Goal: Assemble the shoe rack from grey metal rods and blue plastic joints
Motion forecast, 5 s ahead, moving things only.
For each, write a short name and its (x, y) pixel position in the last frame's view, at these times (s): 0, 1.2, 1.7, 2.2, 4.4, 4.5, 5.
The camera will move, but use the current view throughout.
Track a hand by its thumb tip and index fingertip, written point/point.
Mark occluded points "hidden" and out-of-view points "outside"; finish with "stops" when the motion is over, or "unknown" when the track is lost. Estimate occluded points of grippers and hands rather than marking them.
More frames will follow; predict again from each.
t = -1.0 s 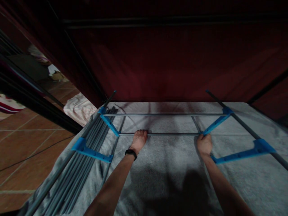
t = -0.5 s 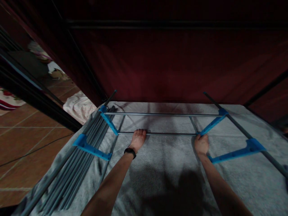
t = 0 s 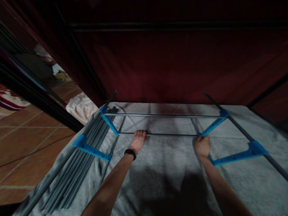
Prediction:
grey and blue shoe rack frame: (163, 115) (161, 116) (173, 118) stops
right hand: (200, 137)/(201, 137) (196, 141)/(204, 136) (187, 154)/(187, 147) unknown

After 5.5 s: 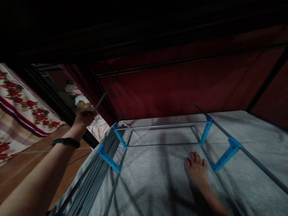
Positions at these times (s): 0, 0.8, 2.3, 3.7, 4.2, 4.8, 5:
grey metal rod: (90, 115) (152, 156) (158, 175) (160, 174) stops
left hand: (100, 109)/(102, 112) (148, 167)/(148, 169) (149, 178)/(151, 176) (155, 176)/(155, 174) (150, 175)/(154, 172) (148, 174)/(152, 170) (148, 173)/(151, 169)
right hand: (189, 162)/(189, 156) (189, 161)/(191, 154) (192, 167)/(190, 168) (190, 172)/(188, 170) (186, 173)/(186, 173) stops

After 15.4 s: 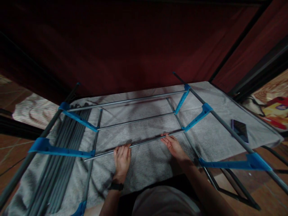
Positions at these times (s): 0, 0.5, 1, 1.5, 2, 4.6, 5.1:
left hand: (130, 149)/(132, 145) (129, 149)/(131, 146) (129, 149)/(132, 146) (129, 149)/(132, 146) (128, 149)/(131, 146) (135, 145)/(136, 144) (135, 146)/(136, 145)
right hand: (167, 135)/(167, 137) (166, 137)/(167, 136) (166, 138)/(169, 139) (166, 139)/(168, 138) (166, 138)/(169, 138) (185, 134)/(186, 127) unknown

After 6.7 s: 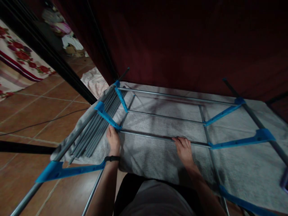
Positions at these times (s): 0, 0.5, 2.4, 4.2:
right hand: (178, 144)/(172, 140) (174, 144)/(169, 139) (147, 137)/(138, 132) (166, 140)/(165, 138)

